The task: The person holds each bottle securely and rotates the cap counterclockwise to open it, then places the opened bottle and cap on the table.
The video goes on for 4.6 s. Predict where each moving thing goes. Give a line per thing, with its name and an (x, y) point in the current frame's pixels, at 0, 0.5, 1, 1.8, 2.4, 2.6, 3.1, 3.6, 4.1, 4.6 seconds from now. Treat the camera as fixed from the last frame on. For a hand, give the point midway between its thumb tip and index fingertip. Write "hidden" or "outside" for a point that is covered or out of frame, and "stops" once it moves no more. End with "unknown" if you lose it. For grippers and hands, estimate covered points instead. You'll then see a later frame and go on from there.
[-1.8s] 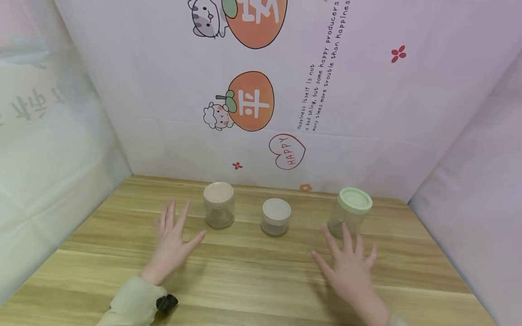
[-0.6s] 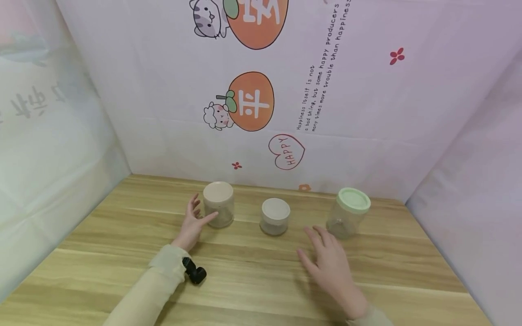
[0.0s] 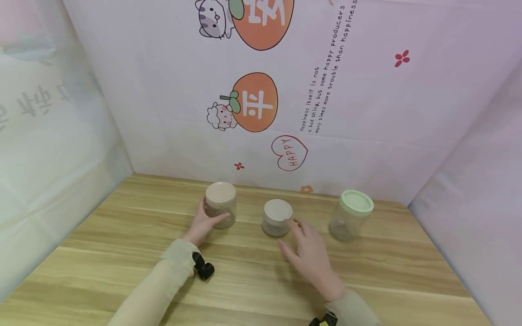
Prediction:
tall clear plastic jar: (221, 210) (221, 210) (223, 214) (232, 228) (240, 238) (241, 239) (244, 243) stops
beige screw lid: (220, 193) (220, 193) (222, 196) (239, 212) (253, 232) (256, 235) stops
left hand: (221, 203) (224, 203) (225, 204) (239, 219) (253, 237) (255, 240) stops
right hand: (287, 230) (267, 225) (265, 217) (264, 210) (264, 225) (263, 229) (259, 234) (257, 230) stops

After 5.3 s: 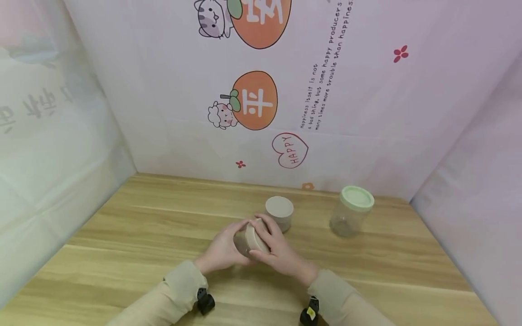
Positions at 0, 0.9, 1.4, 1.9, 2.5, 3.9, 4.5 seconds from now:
beige screw lid: (257, 238) (260, 240) (264, 245) (262, 246) (263, 250) stops
left hand: (259, 240) (261, 243) (265, 248) stops
right hand: (253, 236) (261, 231) (265, 237) (264, 243) (264, 251) (268, 259) (268, 239)

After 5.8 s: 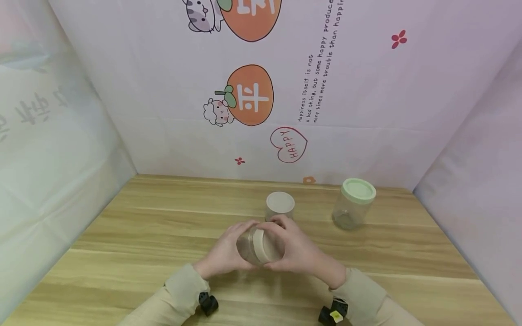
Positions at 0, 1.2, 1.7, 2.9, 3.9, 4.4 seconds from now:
tall clear plastic jar: (246, 246) (221, 227) (185, 224) (169, 226) (174, 221) (188, 214)
beige screw lid: (265, 245) (274, 244) (250, 253) (231, 256) stops
left hand: (264, 244) (230, 224) (193, 221) (176, 221) (180, 217) (194, 209)
right hand: (266, 247) (279, 248) (255, 258) (236, 258) (230, 256) (257, 247)

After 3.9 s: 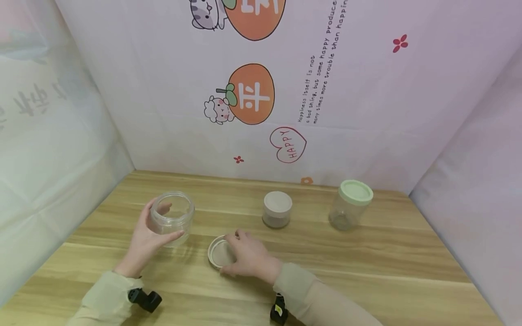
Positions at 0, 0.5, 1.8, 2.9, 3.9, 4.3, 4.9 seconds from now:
tall clear plastic jar: (172, 218) (186, 211) (227, 201) (230, 199) (234, 200) stops
left hand: (178, 214) (193, 207) (232, 195) (234, 196) (230, 193) (226, 195) (226, 204)
right hand: (227, 254) (255, 246) (307, 251) (299, 248) (299, 226) (297, 219) (293, 209)

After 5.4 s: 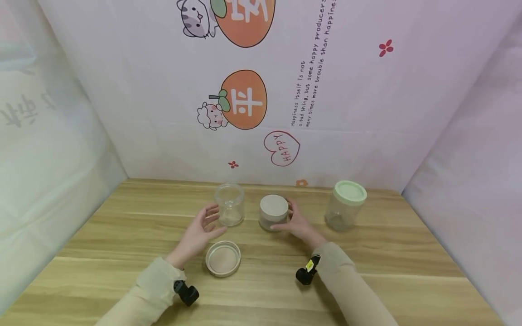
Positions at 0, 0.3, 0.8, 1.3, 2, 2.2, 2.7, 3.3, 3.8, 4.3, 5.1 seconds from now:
short clear plastic jar: (273, 219) (273, 219) (274, 219) (281, 215) (281, 224) (279, 227) (272, 239) (271, 243) stops
off-white screw lid: (274, 206) (274, 207) (275, 207) (278, 205) (269, 218) (266, 222) (256, 236) (253, 241) (251, 241) (252, 237) (251, 237)
left hand: (227, 216) (234, 220) (238, 221) unknown
right hand: (283, 212) (280, 213) (277, 213) (285, 211) (280, 222) (277, 226) (271, 239) (269, 243) stops

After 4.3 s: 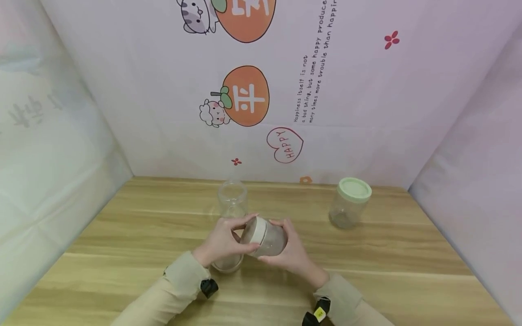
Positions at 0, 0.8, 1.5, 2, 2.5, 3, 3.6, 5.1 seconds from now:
short clear plastic jar: (272, 240) (271, 240) (268, 246) (271, 251) (275, 251) (276, 252) (276, 251) (281, 256)
off-white screw lid: (254, 235) (253, 235) (249, 244) (251, 247) (255, 248) (255, 248) (257, 247) (258, 255)
left hand: (263, 230) (262, 222) (256, 246) (258, 255) (266, 248) (265, 241) (264, 259) (265, 257)
right hand: (269, 240) (268, 240) (265, 245) (267, 248) (272, 250) (272, 251) (273, 249) (277, 257)

